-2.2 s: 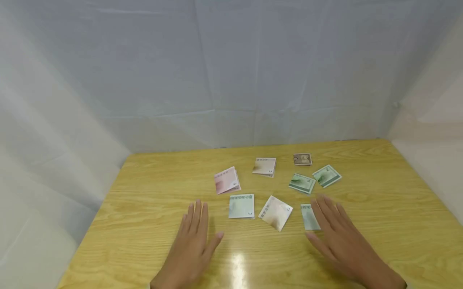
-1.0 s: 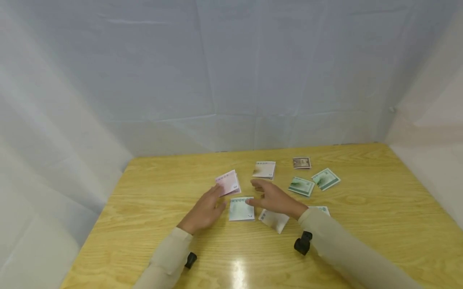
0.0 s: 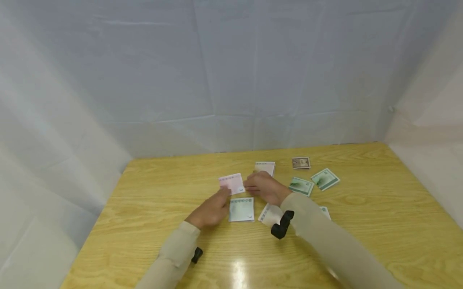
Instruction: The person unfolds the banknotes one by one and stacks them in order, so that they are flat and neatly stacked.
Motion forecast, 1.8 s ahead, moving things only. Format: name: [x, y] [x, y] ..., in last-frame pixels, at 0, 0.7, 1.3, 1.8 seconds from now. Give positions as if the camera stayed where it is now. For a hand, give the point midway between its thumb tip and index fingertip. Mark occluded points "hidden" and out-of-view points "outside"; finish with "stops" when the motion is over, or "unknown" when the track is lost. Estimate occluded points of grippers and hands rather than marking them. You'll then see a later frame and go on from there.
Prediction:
pink 100 banknote: [232, 184] [235, 182] [238, 179] [246, 182]
left hand: [223, 193] [226, 191] [231, 187] [240, 187]

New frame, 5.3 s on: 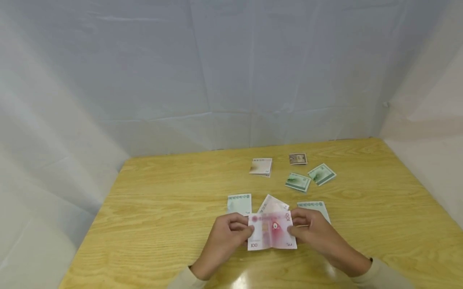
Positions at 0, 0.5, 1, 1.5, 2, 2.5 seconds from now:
pink 100 banknote: [271, 230] [271, 233] [270, 239] [269, 246] stops
left hand: [247, 224] [238, 225] [236, 233] [236, 241] [235, 245] [234, 246]
right hand: [276, 222] [283, 225] [286, 233] [285, 240] stops

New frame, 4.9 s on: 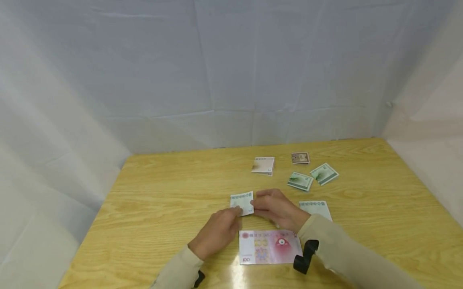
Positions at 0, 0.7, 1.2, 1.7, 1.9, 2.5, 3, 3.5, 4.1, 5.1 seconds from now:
pale green 50 banknote: [242, 204] [246, 198] [251, 207] [258, 211] [260, 213] [266, 219] [269, 232] [272, 240] [272, 246] [271, 246]
left hand: [236, 214] [243, 200] [248, 204] [252, 207] [248, 207] [240, 216] [237, 229] [239, 237] [238, 245] [237, 242]
right hand: [246, 197] [244, 193] [246, 197] [254, 201] [258, 202] [273, 209] [283, 223] [287, 233] [286, 240] [292, 231]

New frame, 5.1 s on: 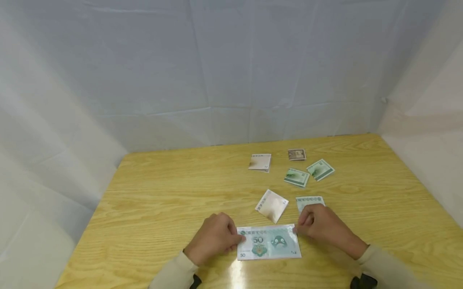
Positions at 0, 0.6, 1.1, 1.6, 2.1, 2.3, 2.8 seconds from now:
left hand: [235, 238] [233, 228] [232, 228] [232, 228] [232, 225] [232, 223] [235, 218]
right hand: [289, 226] [311, 201] [307, 202] [306, 203] [307, 201] [311, 197] [314, 190]

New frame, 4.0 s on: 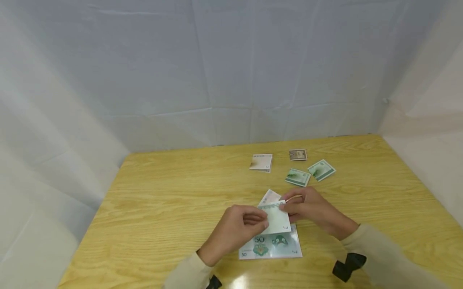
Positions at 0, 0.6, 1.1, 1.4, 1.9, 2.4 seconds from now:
pale green 50 banknote: [274, 218] [269, 217] stops
left hand: [262, 218] [265, 212] [263, 212] [261, 211] [260, 211] [252, 209]
right hand: [272, 200] [260, 202] [257, 205] [257, 204] [257, 205] [262, 204]

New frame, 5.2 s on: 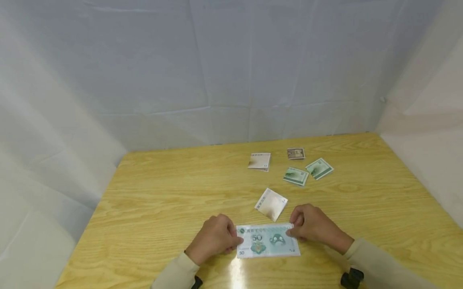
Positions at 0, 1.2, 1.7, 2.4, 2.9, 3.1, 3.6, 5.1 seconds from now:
beige 20 banknote: [271, 205] [270, 203] [268, 206] [266, 207] [269, 201] [267, 200] [262, 202] [260, 206]
left hand: [233, 240] [231, 230] [232, 230] [234, 226] [241, 218] [247, 213] [251, 205] [246, 203]
right hand: [282, 226] [273, 200] [269, 204] [269, 203] [271, 196] [270, 195] [261, 197] [256, 201]

